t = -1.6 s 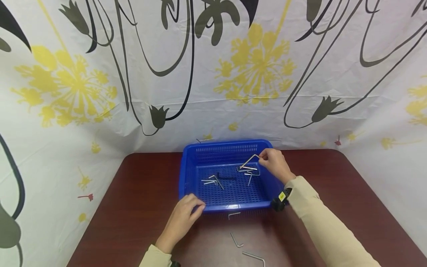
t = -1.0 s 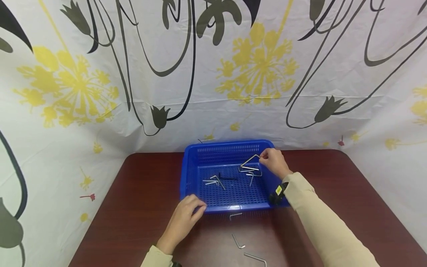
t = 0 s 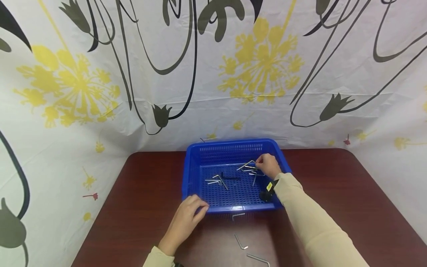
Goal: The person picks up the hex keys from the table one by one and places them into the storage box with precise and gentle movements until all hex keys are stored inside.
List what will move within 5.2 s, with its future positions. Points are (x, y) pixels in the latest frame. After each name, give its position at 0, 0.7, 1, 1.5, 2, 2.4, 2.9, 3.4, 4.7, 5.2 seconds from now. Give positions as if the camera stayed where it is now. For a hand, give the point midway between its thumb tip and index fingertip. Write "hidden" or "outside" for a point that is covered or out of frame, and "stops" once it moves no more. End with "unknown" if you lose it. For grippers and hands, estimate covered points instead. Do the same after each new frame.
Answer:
long silver hex key: (246, 165) (245, 172) stops
left hand: (212, 208) (212, 207) (212, 207) (212, 207) (213, 208) (218, 213) (232, 232) (244, 240) (245, 244) (246, 244)
right hand: (261, 164) (260, 171) (261, 172) (261, 171) (263, 168) (263, 166) (263, 168) (268, 176) (278, 205) (278, 206)

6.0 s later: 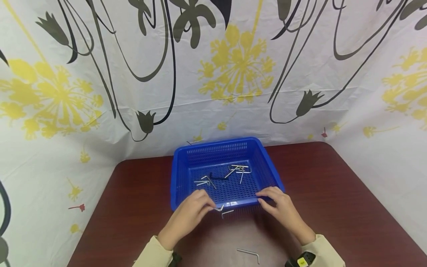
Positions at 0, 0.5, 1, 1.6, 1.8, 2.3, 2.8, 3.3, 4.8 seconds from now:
small silver hex key: (218, 209) (213, 192) (212, 177) (209, 167) (211, 165) (211, 163) (211, 167) (210, 177) (209, 178)
left hand: (218, 207) (213, 192) (212, 176) (210, 167) (211, 165) (211, 163) (212, 166) (211, 177) (209, 175)

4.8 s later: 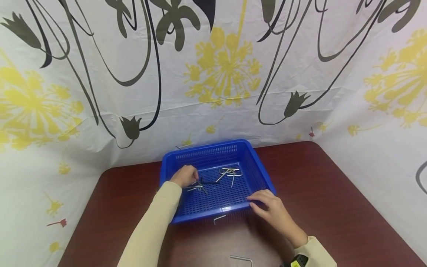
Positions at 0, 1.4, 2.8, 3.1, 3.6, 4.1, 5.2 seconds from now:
long silver hex key: (242, 258) (242, 258) (242, 258) (242, 258) (241, 258) (242, 258) (243, 246)
left hand: (199, 180) (197, 181) (195, 213) stops
right hand: (252, 202) (252, 203) (250, 242) (250, 254) (248, 261) (250, 260) (250, 246)

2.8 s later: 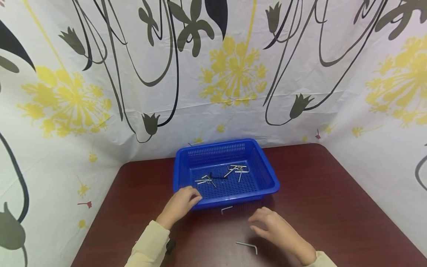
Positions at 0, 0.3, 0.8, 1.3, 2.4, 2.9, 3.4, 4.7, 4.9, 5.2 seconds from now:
long silver hex key: (247, 244) (247, 244) (246, 243) (246, 244) (248, 232) (248, 210) (249, 190) (246, 172) (245, 169) (245, 167)
right hand: (254, 225) (254, 237) (252, 244) (254, 245) (254, 232) (256, 211) (257, 191) (254, 173) (253, 170) (251, 168)

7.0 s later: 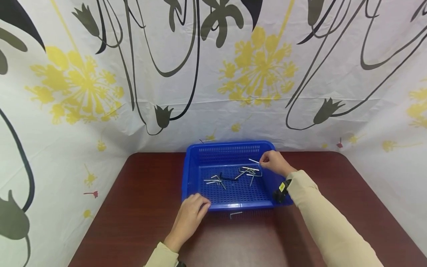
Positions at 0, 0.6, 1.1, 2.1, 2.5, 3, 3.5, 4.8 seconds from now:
long silver hex key: (257, 162) (253, 161) (250, 160) (249, 173) (248, 173) (248, 173) (248, 173) hidden
left hand: (214, 204) (214, 204) (214, 204) (214, 204) (214, 203) (213, 204) (214, 204) (220, 216)
right hand: (265, 164) (261, 163) (257, 163) (256, 173) (256, 174) (255, 173) (257, 167) (266, 176)

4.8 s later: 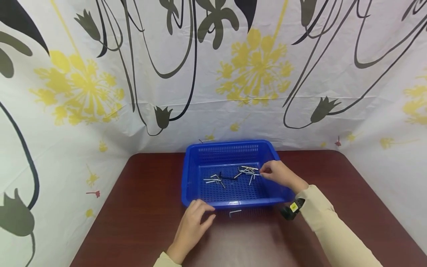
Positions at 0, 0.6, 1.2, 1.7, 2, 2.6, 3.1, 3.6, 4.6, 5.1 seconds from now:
small silver hex key: (235, 211) (235, 211) (235, 210) (236, 210) (236, 209) (236, 212) (238, 212) (242, 215) (242, 198) (233, 178)
left hand: (218, 213) (230, 219) (232, 218) (234, 215) (234, 217) (232, 220) (237, 220) (243, 223) (241, 207) (234, 185)
right hand: (264, 174) (269, 186) (273, 194) (276, 197) stops

